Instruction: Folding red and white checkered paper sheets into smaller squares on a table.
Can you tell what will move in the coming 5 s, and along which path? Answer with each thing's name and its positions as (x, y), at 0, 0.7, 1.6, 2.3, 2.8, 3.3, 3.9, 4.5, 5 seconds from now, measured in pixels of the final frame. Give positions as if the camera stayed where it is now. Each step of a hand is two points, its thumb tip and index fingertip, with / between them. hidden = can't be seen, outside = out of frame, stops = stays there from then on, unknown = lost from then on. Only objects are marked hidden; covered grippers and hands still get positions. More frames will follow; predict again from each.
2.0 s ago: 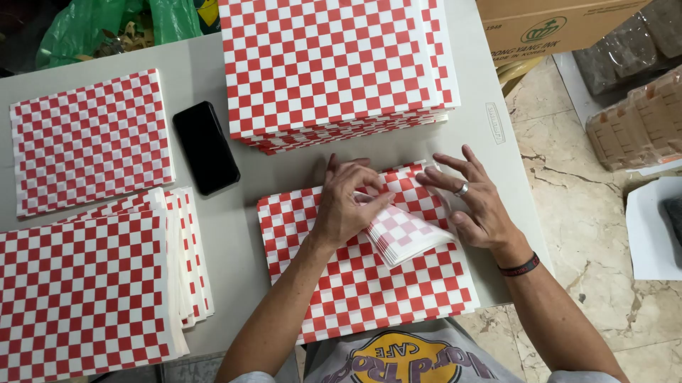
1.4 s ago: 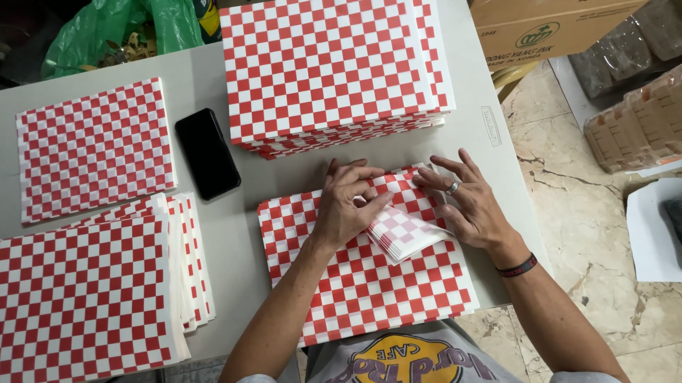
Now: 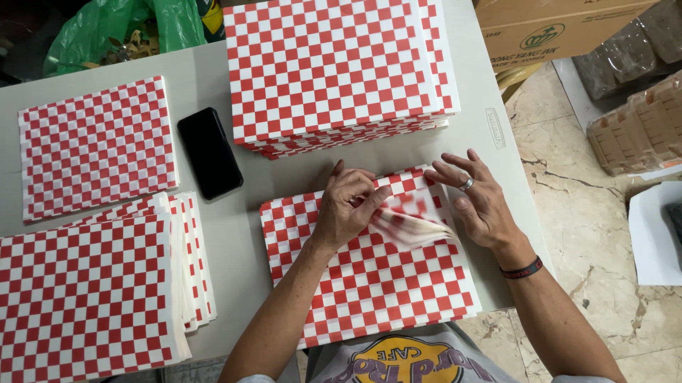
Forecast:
left hand: (391, 192)/(375, 207) (393, 198)/(382, 184) (389, 188)/(384, 214) (392, 193)/(382, 212) (391, 194)/(379, 215) (392, 194)/(380, 204) (392, 199)/(380, 201) (397, 197)/(379, 213) (397, 195)/(379, 211)
right hand: (457, 200)/(433, 163) (461, 180)/(455, 152) (459, 166)/(449, 147) (457, 219)/(429, 184) (464, 208)/(439, 174) (472, 211)/(448, 171) (475, 211)/(450, 169) (463, 210)/(441, 173) (457, 218)/(435, 180)

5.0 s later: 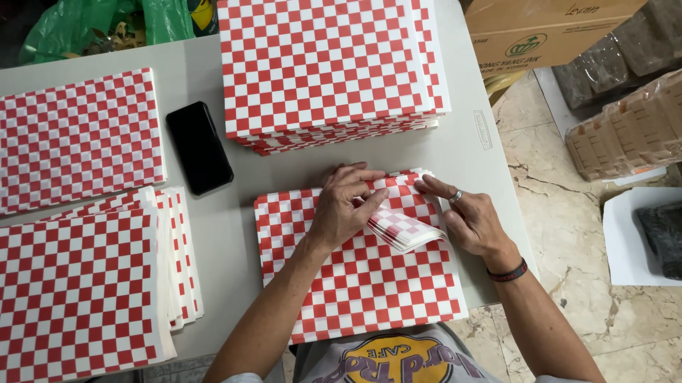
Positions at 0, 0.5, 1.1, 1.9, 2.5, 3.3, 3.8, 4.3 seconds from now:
left hand: (388, 192)/(370, 208) (382, 186)/(370, 211) (390, 193)/(374, 185) (384, 187)/(371, 195) (388, 192)/(371, 207) (378, 202)/(381, 199) (388, 201)/(369, 208) (388, 207)/(382, 191)
right hand: (446, 214)/(425, 178) (456, 206)/(433, 167) (472, 208)/(451, 163) (464, 204)/(441, 165) (459, 211)/(439, 169) (465, 205)/(445, 164) (451, 205)/(429, 170) (468, 206)/(447, 164)

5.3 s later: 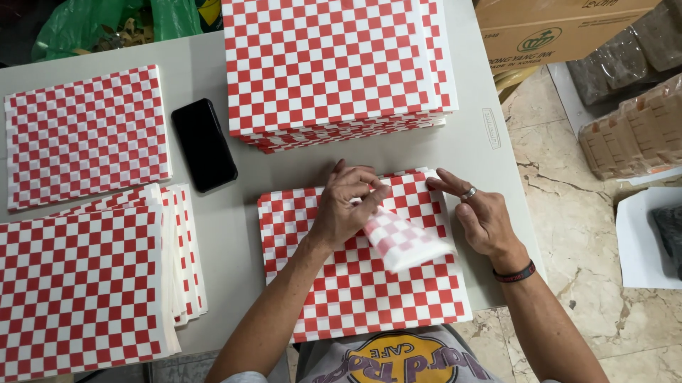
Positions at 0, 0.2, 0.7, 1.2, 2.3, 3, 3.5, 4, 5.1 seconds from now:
left hand: (390, 191)/(374, 211) (393, 199)/(373, 208) (394, 198)/(374, 205) (392, 196)/(372, 209) (392, 193)/(371, 207) (387, 189)/(370, 207) (390, 188)/(371, 206) (383, 184)/(371, 205) (387, 201)/(385, 196)
right hand: (462, 206)/(441, 168) (455, 208)/(435, 170) (471, 211)/(449, 166) (449, 217)/(430, 177) (466, 206)/(444, 166) (469, 203)/(445, 164) (446, 219)/(428, 178) (461, 205)/(441, 167) (466, 210)/(449, 168)

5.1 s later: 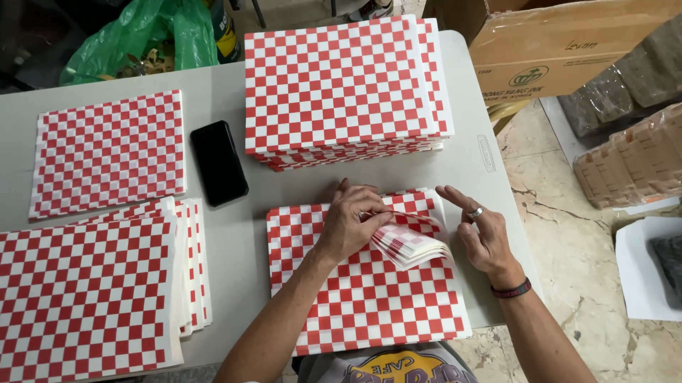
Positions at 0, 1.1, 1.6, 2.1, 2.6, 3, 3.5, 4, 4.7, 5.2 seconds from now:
left hand: (390, 218)/(388, 213) (388, 219)/(388, 214) (389, 219)/(388, 214) (387, 218)/(386, 211) (391, 213)/(377, 226) (394, 222)/(385, 195) (388, 208)/(378, 226) (393, 218)/(381, 204) (389, 209)/(375, 213) (393, 211)/(378, 216)
right hand: (464, 226)/(448, 187) (462, 226)/(445, 189) (441, 222)/(434, 217) (449, 229)/(430, 219) (447, 221)/(426, 192) (461, 238)/(445, 188) (450, 226)/(432, 192) (461, 226)/(442, 189) (461, 222)/(442, 185) (454, 235)/(440, 190)

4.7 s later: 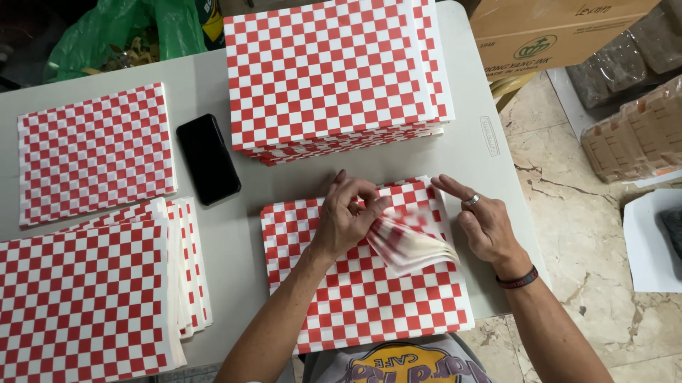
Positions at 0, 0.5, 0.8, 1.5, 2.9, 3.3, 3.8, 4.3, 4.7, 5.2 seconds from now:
right hand: (463, 214)/(442, 174) (456, 227)/(440, 179) (457, 212)/(436, 178) (457, 209)/(436, 174) (463, 219)/(444, 177) (456, 211)/(436, 177) (467, 213)/(446, 175) (450, 231)/(431, 190) (458, 212)/(439, 177) (465, 217)/(445, 178)

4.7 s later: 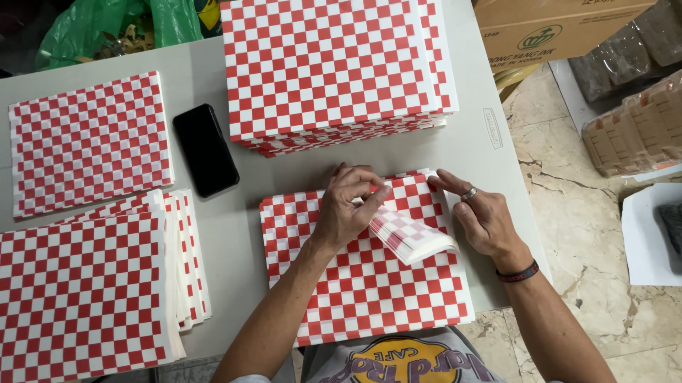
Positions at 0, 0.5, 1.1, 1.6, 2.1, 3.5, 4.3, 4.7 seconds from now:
left hand: (389, 191)/(370, 210) (392, 194)/(375, 193) (392, 193)/(371, 209) (390, 190)/(371, 208) (395, 202)/(382, 184) (393, 204)/(381, 200) (391, 206)/(387, 201) (381, 191)/(370, 210)
right hand: (459, 205)/(440, 169) (466, 210)/(446, 170) (451, 224)/(433, 179) (457, 204)/(438, 169) (471, 210)/(453, 167) (448, 230)/(434, 182) (465, 216)/(449, 170) (460, 206)/(440, 170)

